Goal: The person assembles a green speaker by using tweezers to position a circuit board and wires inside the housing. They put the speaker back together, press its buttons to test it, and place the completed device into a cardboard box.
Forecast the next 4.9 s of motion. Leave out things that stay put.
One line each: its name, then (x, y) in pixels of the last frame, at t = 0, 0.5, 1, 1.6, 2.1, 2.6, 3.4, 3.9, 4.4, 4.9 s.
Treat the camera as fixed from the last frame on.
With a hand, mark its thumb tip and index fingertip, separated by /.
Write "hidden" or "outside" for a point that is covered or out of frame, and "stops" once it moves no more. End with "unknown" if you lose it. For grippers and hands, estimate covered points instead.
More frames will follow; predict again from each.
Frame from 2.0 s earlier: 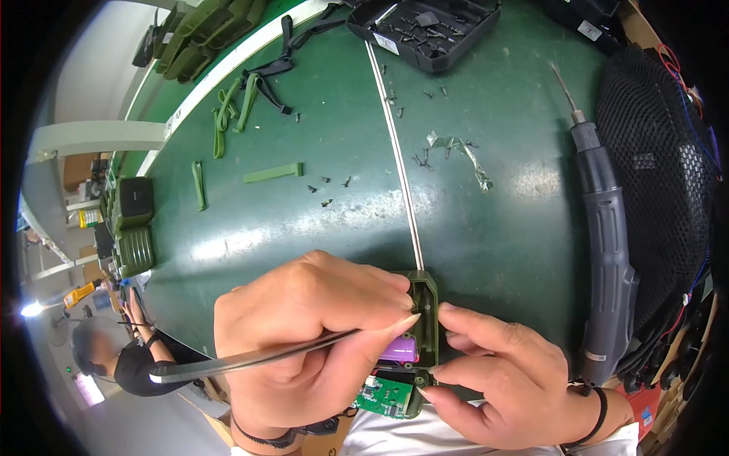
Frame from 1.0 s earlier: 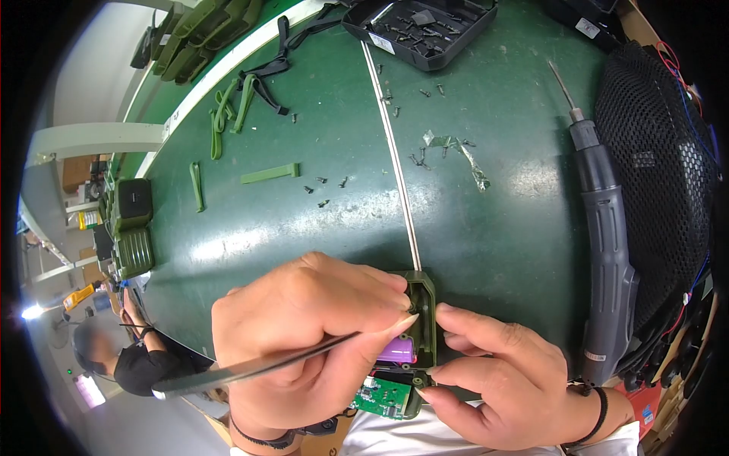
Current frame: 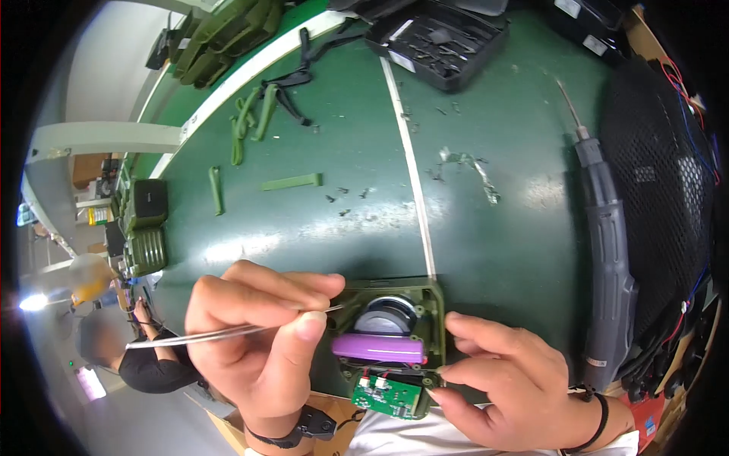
metal tweezers: (237, 331) (254, 322) (268, 318) (265, 314) (267, 296) (269, 281) stops
open green speaker housing with battery and circuit board: (385, 345) (377, 346) (389, 345) (388, 345) (383, 349) (370, 358) (280, 315) (137, 194) hidden outside
left hand: (318, 312)/(276, 306) (315, 313)/(286, 309) (325, 312)/(304, 311) (327, 311)/(302, 308) (233, 285)/(223, 276) (368, 427)/(380, 366) (320, 373)/(222, 301) (151, 271)/(63, 206) unknown
right hand: (443, 390)/(453, 375) (440, 382)/(439, 363) (444, 386)/(446, 362) (444, 385)/(446, 362) (441, 393)/(447, 360) (463, 394)/(497, 345) outside/(394, 280) (309, 310)/(307, 209) (285, 239)/(272, 189) (273, 234)/(290, 190)

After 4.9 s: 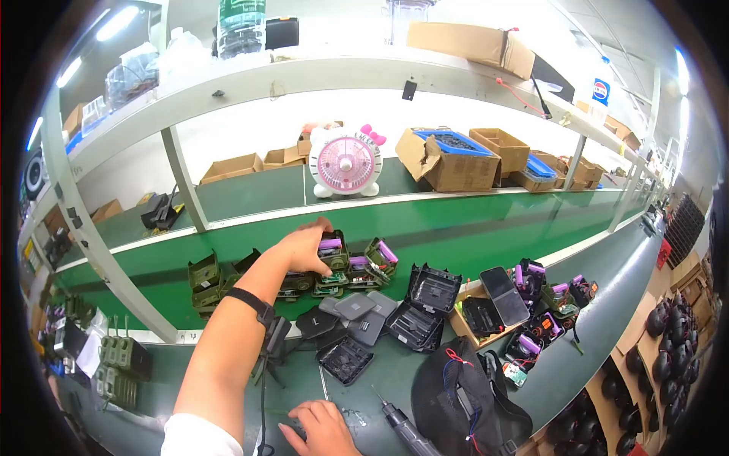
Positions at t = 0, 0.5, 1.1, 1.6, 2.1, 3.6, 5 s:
open green speaker housing with battery and circuit board: (331, 251) (292, 275) stops
green speaker with strap and light strip: hidden hidden hidden hidden hidden (194, 417) outside
green jerrycan-shaped speaker with strap: hidden hidden hidden hidden hidden (173, 411) (168, 397)
left hand: (327, 274)/(327, 229) (264, 333)/(276, 280) unknown
right hand: (285, 428)/(294, 415) (284, 433)/(292, 421) outside outside outside outside outside/(337, 453)

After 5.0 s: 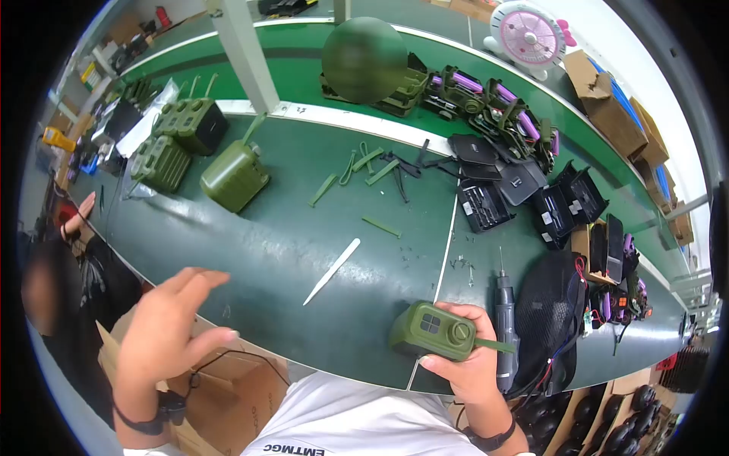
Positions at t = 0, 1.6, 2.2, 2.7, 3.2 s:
green speaker with strap and light strip: (434, 332) hidden hidden (390, 356) (399, 359)

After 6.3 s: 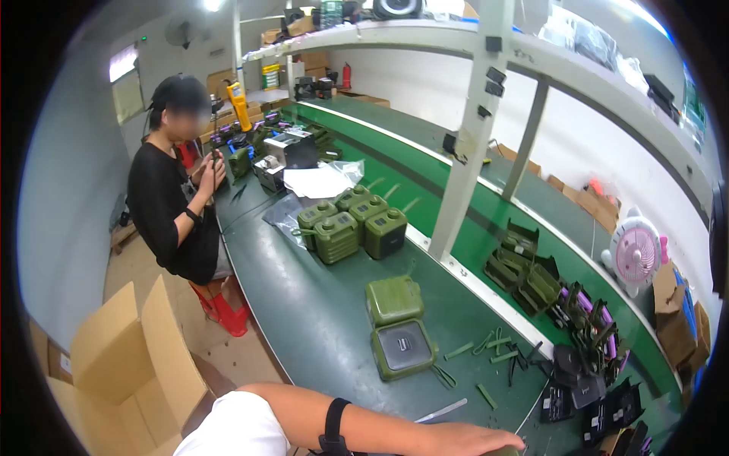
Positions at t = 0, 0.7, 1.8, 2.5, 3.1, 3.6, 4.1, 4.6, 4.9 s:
green speaker with strap and light strip: (505, 451) outside outside outside outside (501, 425) (495, 393) (495, 383) (494, 385)
left hand: outside/(518, 449) outside/(500, 451) outside outside outside (494, 441)/(506, 387) (500, 395)/(500, 364) (495, 378)/(500, 350) (492, 381)/(502, 351)
right hand: outside/(503, 453) outside outside outside outside outside outside outside outside

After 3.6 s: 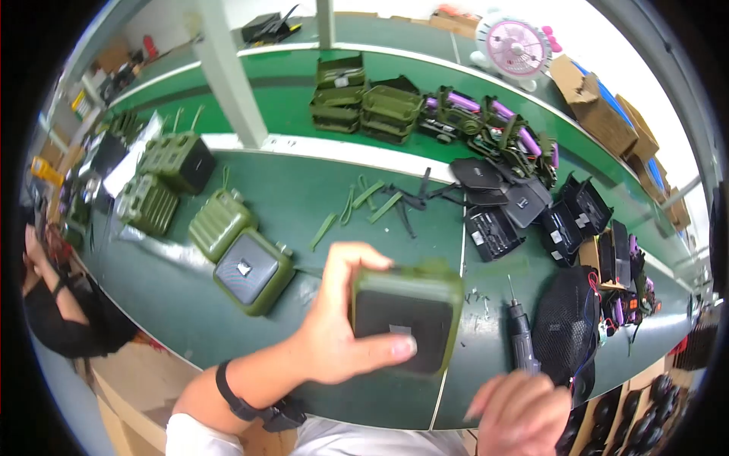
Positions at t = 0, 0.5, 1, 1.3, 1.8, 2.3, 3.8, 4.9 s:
green speaker with strap and light strip: (406, 319) (358, 283) (359, 265) (363, 266) (363, 265) (381, 289) (425, 351) (423, 343)
left hand: (410, 346)/(380, 262) (360, 289)/(347, 235) (346, 262)/(344, 214) (347, 267)/(350, 213) (345, 265)/(347, 214) (393, 314)/(355, 235) (410, 398)/(418, 322) (414, 396)/(423, 327)
right hand: outside/(512, 422) outside outside outside outside (410, 364)/(430, 361) (402, 379)/(449, 323) (399, 388)/(440, 310)

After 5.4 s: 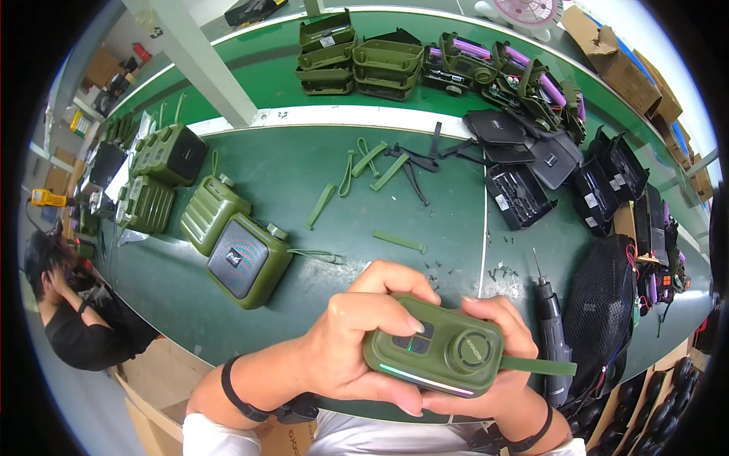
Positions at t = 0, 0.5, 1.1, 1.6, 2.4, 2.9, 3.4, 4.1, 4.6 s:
green speaker with strap and light strip: (434, 347) (436, 346) (436, 346) (436, 345) (435, 342) (432, 344) (423, 335) (266, 243) (423, 307)
left hand: (415, 419)/(418, 333) (410, 423)/(412, 342) (413, 417)/(431, 339) (417, 409)/(433, 335) (419, 390)/(430, 327) (395, 375)/(426, 288) (393, 381)/(407, 289) (242, 239)/(234, 175) (403, 359)/(377, 290)
right hand: (408, 393)/(458, 303) (410, 396)/(460, 303) (409, 397)/(461, 303) (405, 403)/(459, 301) (410, 389)/(458, 294) (428, 375)/(453, 289) (420, 377)/(465, 288) (397, 369)/(399, 343) (422, 347)/(459, 272)

